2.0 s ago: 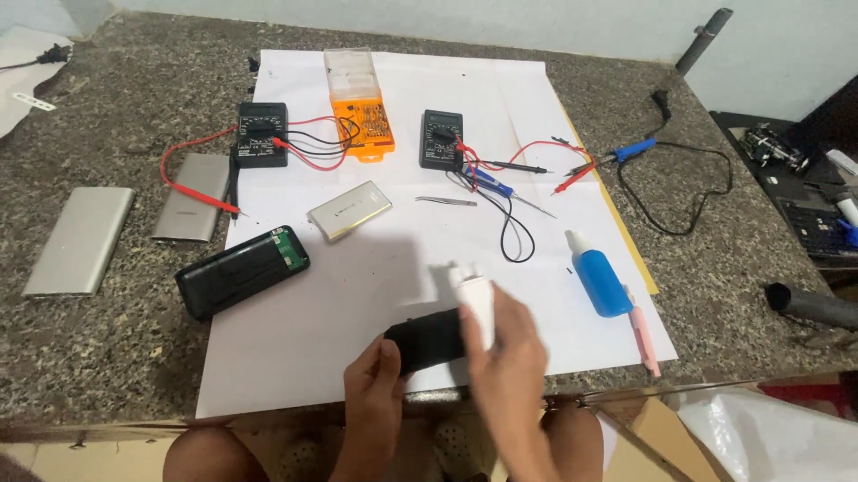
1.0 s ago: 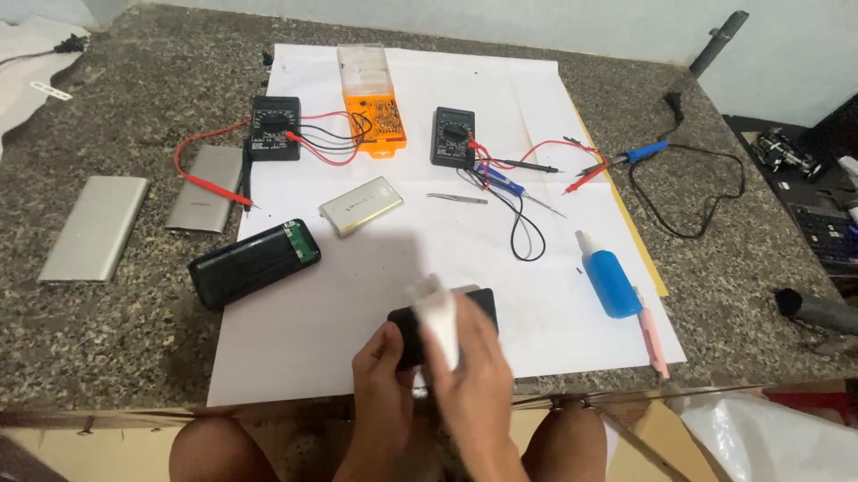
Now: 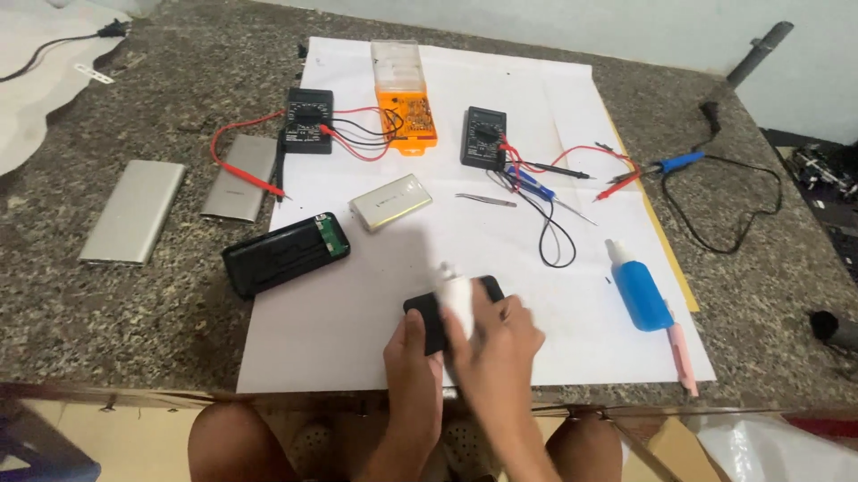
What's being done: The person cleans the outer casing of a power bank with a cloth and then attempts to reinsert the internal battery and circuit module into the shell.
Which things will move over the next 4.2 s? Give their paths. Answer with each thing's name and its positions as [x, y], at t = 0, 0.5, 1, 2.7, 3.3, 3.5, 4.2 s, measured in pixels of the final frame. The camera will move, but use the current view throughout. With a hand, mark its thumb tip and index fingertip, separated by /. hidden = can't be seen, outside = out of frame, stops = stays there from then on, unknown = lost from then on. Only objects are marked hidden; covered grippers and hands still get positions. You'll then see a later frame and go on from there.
flat black power bank cover: [454, 313] [460, 322] [461, 318] [479, 352] [450, 323] stops
white cleaning brush tool: [459, 305] [475, 300] [497, 286] [501, 298] [464, 306] [456, 310] [436, 316]
left hand: [413, 313]/[438, 299] [416, 320]/[439, 313] [415, 321]/[430, 314] [456, 355]/[488, 347] [419, 310]/[439, 306] [424, 313]/[439, 304] [413, 304]/[441, 299]
right hand: [449, 315]/[463, 286] [468, 304]/[488, 276] [492, 285]/[508, 263] [506, 281]/[491, 302] [454, 305]/[472, 268] [443, 312]/[459, 274] [428, 321]/[441, 282]

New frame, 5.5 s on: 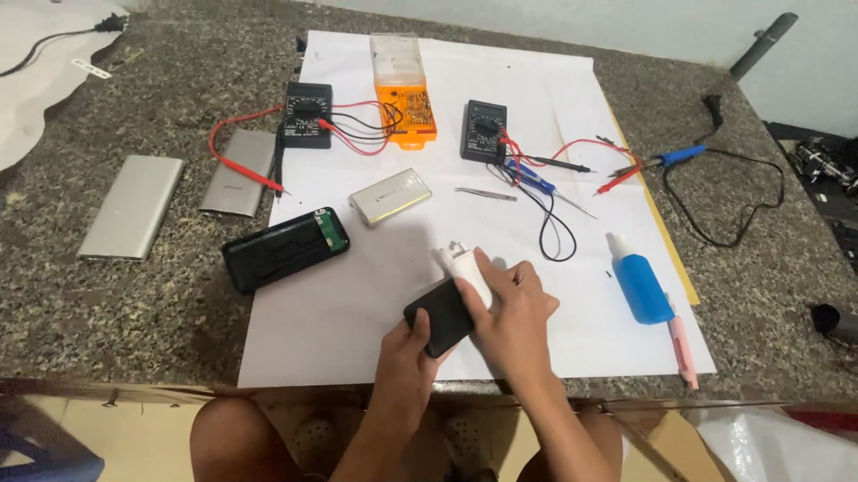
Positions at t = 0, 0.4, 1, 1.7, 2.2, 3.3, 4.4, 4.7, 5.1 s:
flat black power bank cover: [453, 309] [452, 302] [442, 307] [444, 310] [443, 307] [440, 313] [589, 314] [558, 310] [466, 308]
white cleaning brush tool: [469, 283] [438, 298] [469, 289] [477, 281] [455, 296] [461, 290] [564, 252] [569, 250] [485, 298]
left hand: [422, 306]/[447, 297] [430, 313]/[453, 302] [401, 304]/[430, 297] [402, 307]/[433, 300] [394, 304]/[429, 294] [393, 304]/[429, 298] [442, 266]/[543, 273] [435, 270]/[504, 276] [409, 292]/[437, 288]
right hand: [461, 284]/[474, 251] [432, 302]/[445, 262] [459, 297]/[479, 261] [467, 283]/[483, 255] [446, 300]/[465, 264] [443, 294]/[460, 266] [578, 301]/[575, 295] [581, 282]/[569, 284] [472, 307]/[493, 274]

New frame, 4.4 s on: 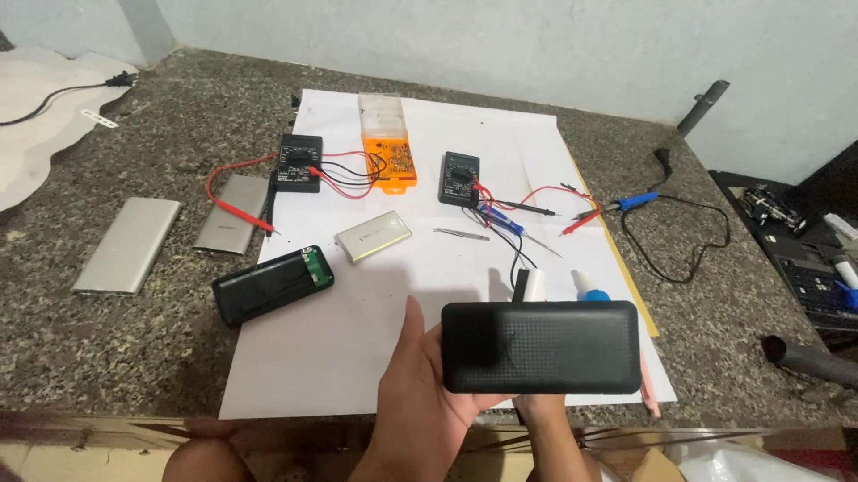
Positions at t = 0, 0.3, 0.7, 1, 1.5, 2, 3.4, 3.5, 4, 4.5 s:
flat black power bank cover: [539, 347] [514, 344] [438, 345] [434, 341] [423, 338] stops
white cleaning brush tool: [532, 292] [534, 290] [454, 335] [423, 345] [434, 328] [464, 320] [457, 315] [455, 315] [440, 325] [458, 315]
left hand: [411, 305]/[499, 311] [405, 309]/[467, 313] [384, 330]/[412, 327] [388, 336]/[419, 327] [377, 330]/[411, 323] [379, 339]/[408, 330] [377, 336]/[413, 325] [375, 337]/[413, 325] [372, 343]/[414, 331] [370, 341]/[405, 331]
right hand: [546, 338]/[544, 333] [545, 320]/[535, 322] [443, 344]/[462, 312] [412, 350]/[430, 321] [422, 333]/[441, 313] [456, 320]/[474, 308] [447, 317]/[466, 299] [443, 319]/[464, 301] [428, 332]/[447, 309] [447, 318]/[466, 302]

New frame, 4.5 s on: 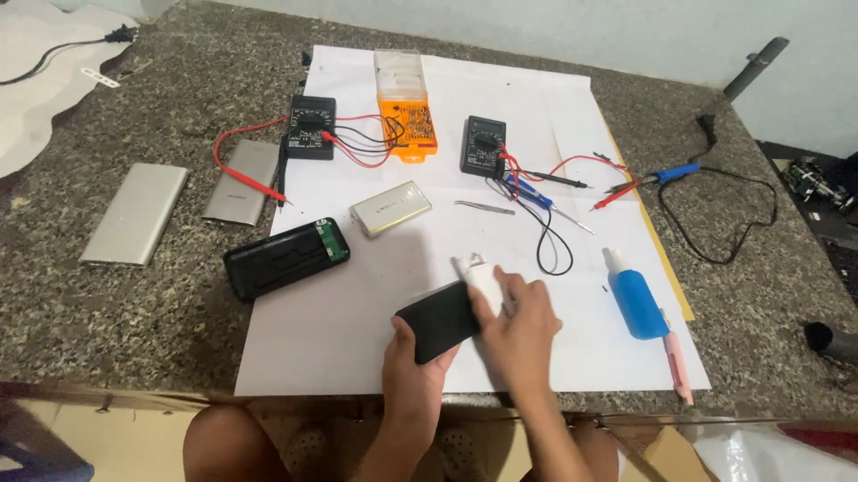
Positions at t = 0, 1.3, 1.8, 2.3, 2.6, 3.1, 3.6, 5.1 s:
flat black power bank cover: [444, 319] [448, 326] [454, 312] [446, 313] [452, 303] [450, 317] [511, 317] [428, 297]
white cleaning brush tool: [484, 292] [485, 292] [425, 331] [459, 307] [422, 327] [532, 300] [506, 264] [533, 299]
black power bank shell with green circuit board: [286, 258] [286, 258] [286, 258] [286, 258] [286, 258] [286, 258] [286, 258] [317, 271]
left hand: [392, 317]/[427, 307] [396, 319]/[435, 306] [383, 323]/[428, 306] [391, 315]/[434, 299] [394, 318]/[430, 307] [375, 322]/[400, 306] [401, 297]/[441, 274] [273, 271]/[333, 274]
right hand: [473, 295]/[492, 278] [472, 298]/[493, 278] [412, 340]/[430, 309] [450, 315]/[471, 289] [408, 339]/[428, 304] [531, 299]/[542, 282] [540, 317]/[543, 306] [461, 340]/[471, 302]

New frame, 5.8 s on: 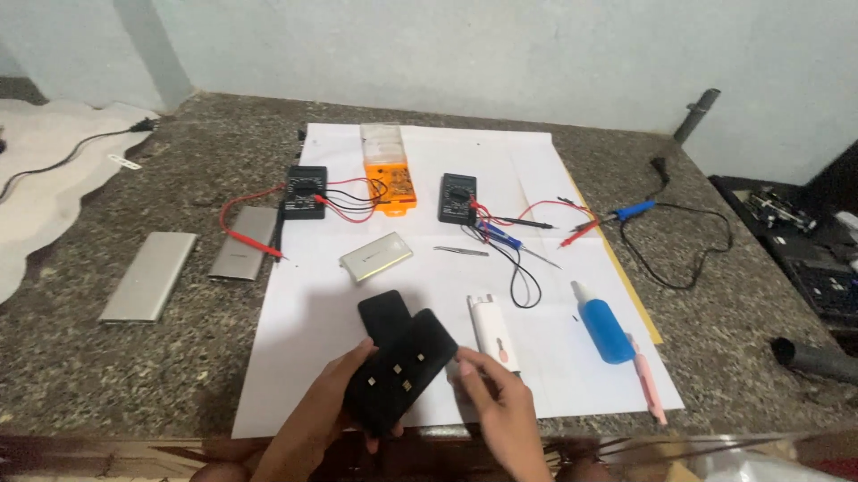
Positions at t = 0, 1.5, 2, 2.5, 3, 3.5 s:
flat black power bank cover: [389, 324] [404, 340] [389, 249] [380, 253] [370, 258] [370, 258]
black power bank shell with green circuit board: [401, 371] [496, 369] [480, 376] [474, 377] [448, 361] [415, 367]
left hand: [374, 338]/[404, 366] [425, 343]/[398, 269] [390, 271]/[401, 213] [381, 272]/[391, 218] [371, 287]/[385, 279] [419, 368]/[413, 330]
right hand: [462, 368]/[453, 357] [478, 406]/[519, 369] [466, 408]/[510, 368] [461, 411]/[505, 369] [441, 396]/[491, 359] [413, 410]/[449, 387]

